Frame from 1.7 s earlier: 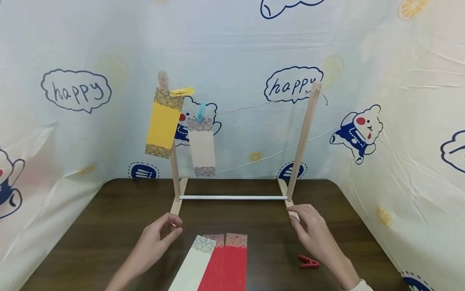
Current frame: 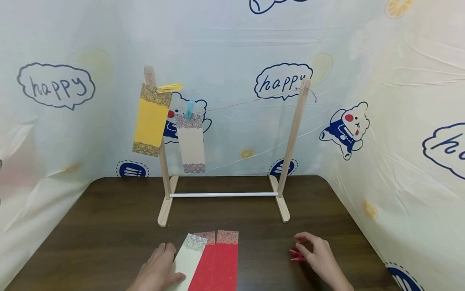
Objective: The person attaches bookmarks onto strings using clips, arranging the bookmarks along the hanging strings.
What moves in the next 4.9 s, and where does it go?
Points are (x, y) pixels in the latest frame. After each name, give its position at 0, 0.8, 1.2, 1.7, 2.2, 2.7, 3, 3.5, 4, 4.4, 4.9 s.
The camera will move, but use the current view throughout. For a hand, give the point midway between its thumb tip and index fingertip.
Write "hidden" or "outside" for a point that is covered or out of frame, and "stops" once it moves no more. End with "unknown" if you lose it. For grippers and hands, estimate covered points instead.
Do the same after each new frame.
cream bookmark with patterned ends: (185, 265) (187, 267) (190, 267) (181, 268) (172, 266) (175, 255) (179, 255) (185, 257) (190, 243) (190, 230) (194, 215)
red clothespin: (298, 256) (297, 257) (296, 254) (299, 254) (298, 251) (298, 240) (298, 239) (299, 241) (296, 229) (288, 218) (280, 193)
left hand: (172, 265) (174, 273) (178, 274) (165, 272) (166, 263) (171, 242) (173, 243) (178, 247) (182, 233) (183, 222) (186, 208)
right hand: (288, 243) (286, 248) (285, 247) (285, 253) (290, 255) (292, 243) (290, 238) (292, 241) (286, 231) (279, 216) (271, 192)

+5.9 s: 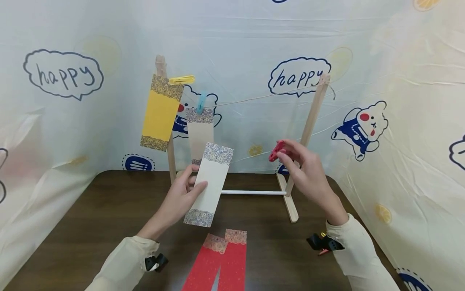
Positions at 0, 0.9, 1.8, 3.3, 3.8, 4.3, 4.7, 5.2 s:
cream bookmark with patterned ends: (209, 184) (218, 156) (226, 146) (233, 150) (231, 151) (233, 145) stops
red clothespin: (278, 151) (266, 105) (246, 86) (234, 104) (235, 110) stops
left hand: (199, 177) (208, 148) (214, 138) (220, 144) (216, 150) (203, 165) (200, 178) (191, 198)
right hand: (271, 150) (261, 102) (238, 81) (223, 95) (225, 101) (236, 108) (251, 125) (271, 157)

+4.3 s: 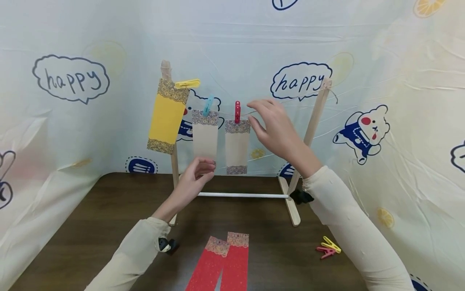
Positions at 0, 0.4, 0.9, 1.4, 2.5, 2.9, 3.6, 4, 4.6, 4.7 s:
red bookmark with patterned ends: (207, 269) (207, 269) (207, 269) (207, 269) (207, 269) (208, 270) (206, 269) (201, 267) (197, 262) (197, 263)
left hand: (206, 167) (203, 180) (195, 200) (193, 218) (193, 253) (199, 258) (197, 262) (195, 263) (187, 260) (186, 261)
right hand: (240, 112) (254, 128) (274, 160) (281, 188) (314, 230) (323, 239) (320, 248) (318, 248) (315, 253) (315, 254)

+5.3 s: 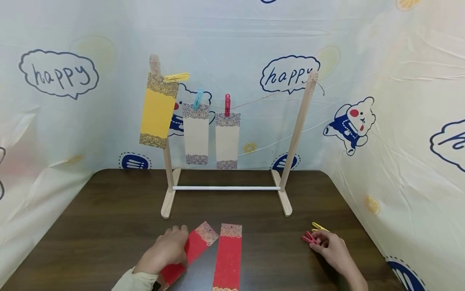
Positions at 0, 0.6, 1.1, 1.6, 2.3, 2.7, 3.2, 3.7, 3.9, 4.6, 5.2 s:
red bookmark with patterned ends: (189, 253) (187, 252) (184, 245) (198, 226) (210, 208) (221, 198) (230, 191) (234, 181) (238, 176) (251, 157) (257, 147)
pinkish-red clothespin: (311, 238) (312, 236) (314, 232) (316, 231) (321, 216) (338, 204) (334, 185) (321, 161) (315, 148) (293, 113) (267, 94)
left hand: (180, 251) (180, 246) (184, 236) (192, 223) (204, 206) (213, 197) (220, 189) (225, 179) (228, 174) (239, 153) (244, 145)
right hand: (305, 243) (305, 238) (305, 230) (307, 228) (313, 210) (329, 200) (331, 177) (317, 160) (313, 147) (292, 110) (261, 89)

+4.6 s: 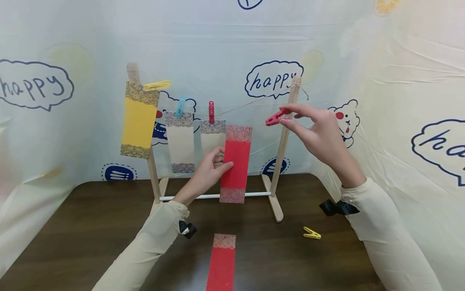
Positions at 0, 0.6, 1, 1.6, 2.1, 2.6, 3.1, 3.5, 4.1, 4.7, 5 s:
red bookmark with patterned ends: (236, 164) (242, 154) (244, 148) (244, 148) (241, 149) (240, 151) (240, 146) stops
pinkish-red clothespin: (276, 118) (250, 100) (245, 100) (245, 105) (243, 108) (244, 112) (240, 109) stops
left hand: (226, 160) (231, 151) (232, 144) (233, 145) (231, 147) (229, 152) (217, 171) (212, 187) (206, 212) (202, 233) (205, 241)
right hand: (276, 116) (244, 95) (236, 96) (234, 101) (231, 103) (232, 108) (243, 120) (253, 146) (265, 177) (281, 205) (287, 219)

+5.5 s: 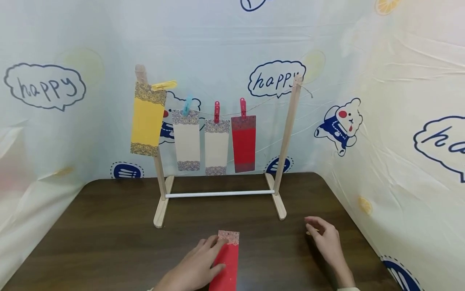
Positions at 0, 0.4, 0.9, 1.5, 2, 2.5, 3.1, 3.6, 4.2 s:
red bookmark with patterned ends: (226, 265) (226, 265) (226, 266) (226, 269) (225, 270) (215, 268) (205, 271) (204, 270) (206, 260)
left hand: (220, 255) (222, 262) (221, 269) (222, 270) (221, 276) (209, 271) (195, 267) (196, 268) (207, 255)
right hand: (299, 222) (302, 226) (305, 232) (305, 233) (305, 234) (312, 225) stops

